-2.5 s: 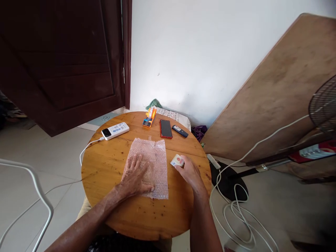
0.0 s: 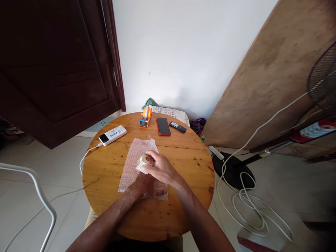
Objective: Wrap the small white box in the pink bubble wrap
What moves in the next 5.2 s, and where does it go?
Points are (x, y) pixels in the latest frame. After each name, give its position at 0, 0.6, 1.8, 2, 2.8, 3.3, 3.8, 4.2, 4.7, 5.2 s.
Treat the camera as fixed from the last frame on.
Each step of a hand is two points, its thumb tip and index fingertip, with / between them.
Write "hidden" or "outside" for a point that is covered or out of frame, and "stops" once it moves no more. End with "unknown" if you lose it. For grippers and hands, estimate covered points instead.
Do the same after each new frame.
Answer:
small white box: (143, 164) (154, 158) (148, 163) stops
pink bubble wrap sheet: (144, 169) (147, 167) (145, 168) (147, 167) (148, 156) stops
left hand: (165, 181)/(162, 161) (147, 183)/(142, 160) (145, 182)/(141, 160) (133, 192)/(140, 176) (140, 161)/(142, 163) (147, 161)/(147, 151) (147, 161)/(148, 158) (146, 161)/(147, 158) (143, 159)/(145, 159) (142, 159)/(145, 159)
right hand: (145, 167)/(143, 158) (155, 165)/(151, 155) (152, 171)/(150, 155) (156, 164)/(154, 153) (159, 169)/(157, 155) (160, 160)/(160, 157) (155, 164)/(155, 159) (155, 166)/(153, 160) (159, 160)/(158, 156) (159, 160)/(156, 156)

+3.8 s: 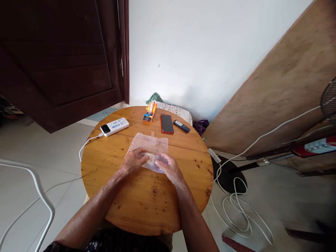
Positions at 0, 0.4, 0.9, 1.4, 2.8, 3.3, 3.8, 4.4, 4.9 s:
left hand: (148, 156)/(149, 153) (146, 156)/(148, 154) (144, 154)/(146, 155) (143, 154)/(145, 155) (129, 155)/(126, 152) (140, 154)/(139, 156) (145, 162)/(148, 164) (147, 159)/(151, 155) (148, 160)/(151, 158)
right hand: (156, 161)/(155, 155) (155, 163)/(154, 156) (160, 157)/(159, 153) (160, 158)/(157, 153) (149, 163)/(141, 155) (148, 162)/(142, 155) (151, 164)/(148, 150) (163, 160)/(168, 151) (157, 156)/(159, 146)

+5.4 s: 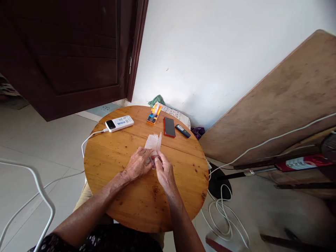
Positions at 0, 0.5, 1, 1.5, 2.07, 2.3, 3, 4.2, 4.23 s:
small white box: hidden hidden (151, 158) hidden hidden hidden hidden (151, 166) (151, 166)
pink bubble wrap sheet: (153, 149) (153, 149) (152, 152) (153, 151) (153, 150) (154, 150) (151, 157) (151, 164) (151, 164)
left hand: (151, 160)/(154, 151) (150, 157)/(150, 152) (148, 159)/(152, 151) (149, 159)/(157, 154) (149, 160)/(157, 154) (150, 160)/(157, 154) (147, 159)/(146, 144) (152, 164)/(154, 156) (152, 164)/(154, 155)
right hand: (157, 158)/(154, 150) (153, 164)/(151, 148) (159, 153)/(156, 145) (163, 149)/(160, 144) (157, 144)/(156, 142) (155, 144)/(156, 144) (157, 155)/(154, 156) (155, 159)/(152, 160) (155, 159)/(152, 160)

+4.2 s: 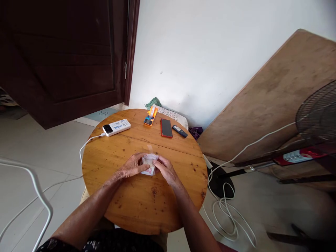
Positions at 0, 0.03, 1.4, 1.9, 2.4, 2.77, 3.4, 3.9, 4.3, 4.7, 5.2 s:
small white box: (149, 167) (149, 167) (150, 165) (150, 164) (150, 162) stops
left hand: (150, 166)/(152, 158) (150, 165)/(152, 157) (151, 163)/(148, 147) (152, 161)/(148, 146) (150, 156)/(148, 144) (147, 161)/(146, 147) (145, 163)/(149, 153) stops
right hand: (153, 160)/(150, 161) (153, 160)/(150, 161) (154, 159)/(152, 157) (153, 150)/(152, 152) (153, 154)/(149, 155) (153, 154)/(148, 155) (154, 154)/(150, 155) (154, 158)/(149, 159) (156, 158)/(150, 159) (160, 153)/(156, 154) (154, 154)/(151, 155)

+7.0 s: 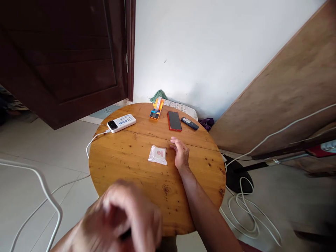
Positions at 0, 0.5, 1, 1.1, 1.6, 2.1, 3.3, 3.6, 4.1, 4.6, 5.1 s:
right hand: (176, 140)/(171, 141) (174, 140)/(169, 142) (170, 139)/(168, 139) (169, 139)/(168, 137) (167, 143)/(168, 141) (160, 142)/(161, 138) (164, 148)/(162, 152) (164, 149)/(162, 154) stops

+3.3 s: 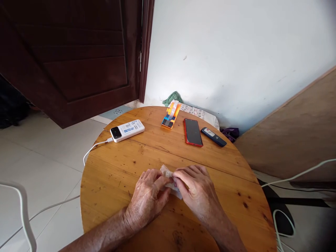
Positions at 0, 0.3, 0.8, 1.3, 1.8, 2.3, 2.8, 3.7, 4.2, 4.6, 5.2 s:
right hand: (178, 175)/(174, 181) (178, 176)/(173, 183) (178, 178)/(173, 185) (177, 177)/(173, 185) (177, 178)/(173, 185) (178, 179)/(173, 185) (175, 180)/(172, 187) (176, 176)/(172, 179) (184, 170)/(178, 173) (178, 175)/(175, 184) (188, 174)/(185, 182)

